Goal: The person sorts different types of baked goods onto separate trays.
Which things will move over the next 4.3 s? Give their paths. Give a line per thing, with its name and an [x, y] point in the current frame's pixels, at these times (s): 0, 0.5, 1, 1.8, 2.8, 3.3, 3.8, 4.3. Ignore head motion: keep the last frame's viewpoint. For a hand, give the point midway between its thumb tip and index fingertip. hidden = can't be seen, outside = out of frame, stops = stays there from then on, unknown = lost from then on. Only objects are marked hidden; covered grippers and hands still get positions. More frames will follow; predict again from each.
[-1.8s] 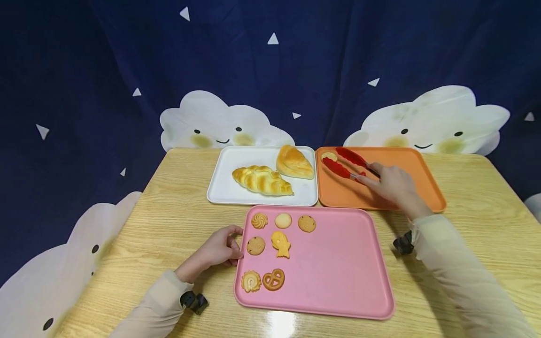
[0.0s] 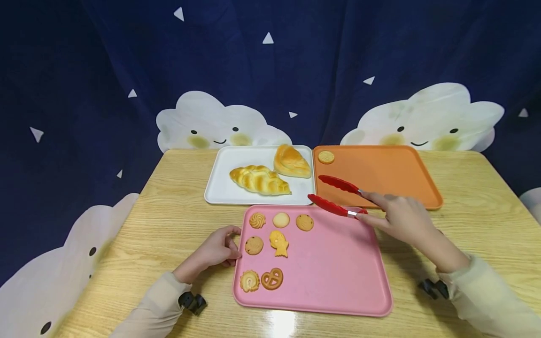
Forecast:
red tongs: [363, 206] [362, 219] [359, 230] [354, 234] [354, 234] [357, 229] [365, 218] [371, 204]
chocolate chip cookie: [305, 223] [305, 223] [305, 223] [305, 223] [304, 221] [308, 216] [316, 204] [325, 189]
right hand: [361, 206] [358, 219] [353, 230] [347, 235] [346, 234] [352, 229] [359, 218] [367, 204]

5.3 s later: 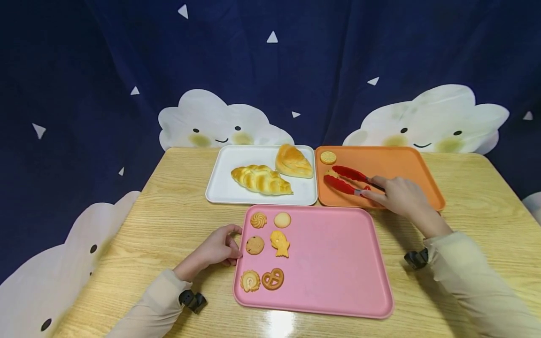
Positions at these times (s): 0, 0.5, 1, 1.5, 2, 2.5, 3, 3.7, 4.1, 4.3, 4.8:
red tongs: [369, 189] [368, 188] [371, 192] [374, 205] [370, 218] [363, 230] [353, 243] [337, 250] [331, 252] stops
right hand: [368, 188] [366, 186] [371, 191] [373, 204] [366, 218] [357, 229] [346, 242] [329, 251] [322, 253] stops

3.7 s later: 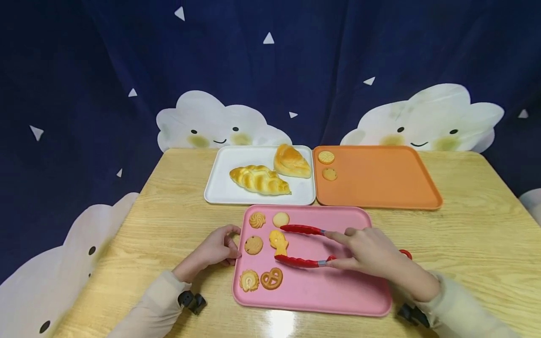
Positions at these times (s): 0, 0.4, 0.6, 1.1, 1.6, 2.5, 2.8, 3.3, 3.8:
red tongs: [335, 249] [329, 250] [328, 251] [327, 250] [330, 250] [339, 243] [342, 238] [349, 233] [364, 215]
fish-shaped cookie: [279, 243] [279, 243] [279, 243] [281, 246] [286, 246] [294, 235] [300, 231] [306, 225] [324, 203]
right hand: [327, 250] [320, 252] [320, 252] [318, 252] [322, 250] [332, 243] [335, 239] [343, 234] [359, 217]

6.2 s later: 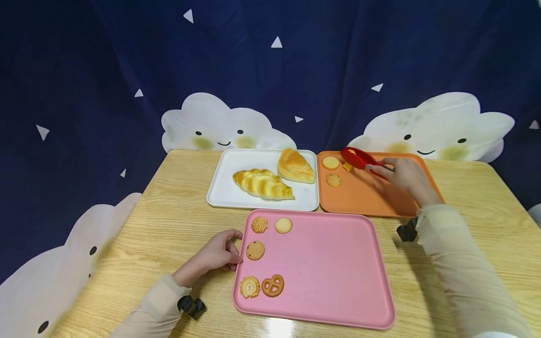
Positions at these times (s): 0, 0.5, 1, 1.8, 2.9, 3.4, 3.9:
red tongs: [378, 168] [382, 169] [383, 178] [375, 199] [353, 229] [342, 235] [335, 235]
right hand: [377, 169] [381, 166] [385, 176] [376, 200] [349, 229] [337, 234] [330, 236]

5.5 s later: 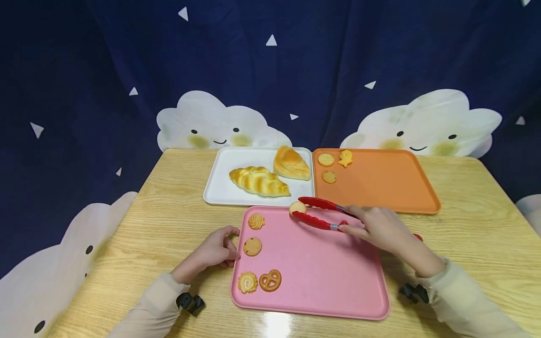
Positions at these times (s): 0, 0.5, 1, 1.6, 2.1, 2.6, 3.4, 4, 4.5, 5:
red tongs: [348, 221] [365, 213] [373, 208] [376, 208] [368, 218] [355, 222] [327, 225] [310, 224] [303, 223] [300, 224]
pale round cookie: [298, 208] [315, 198] [327, 193] stops
right hand: [345, 222] [363, 216] [375, 213] [379, 212] [367, 220] [352, 224] [324, 226] [303, 224] [297, 225] [292, 224]

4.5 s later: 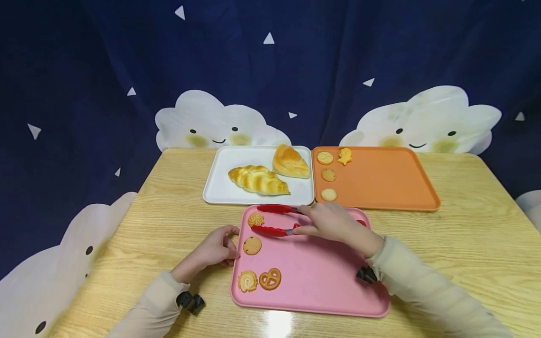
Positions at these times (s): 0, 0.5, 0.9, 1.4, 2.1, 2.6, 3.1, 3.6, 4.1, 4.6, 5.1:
red tongs: [303, 222] [299, 223] [301, 222] [309, 220] [331, 212] [350, 199] [367, 187] [379, 184] [382, 188] [381, 188] [376, 207]
swirled butter cookie: [256, 220] [256, 220] [257, 219] [265, 216] [286, 203] [305, 187] [325, 172] [341, 168] [347, 174] stops
right hand: [296, 224] [291, 223] [296, 225] [305, 222] [329, 214] [351, 202] [370, 190] [382, 186] [385, 190] [384, 190] [377, 209]

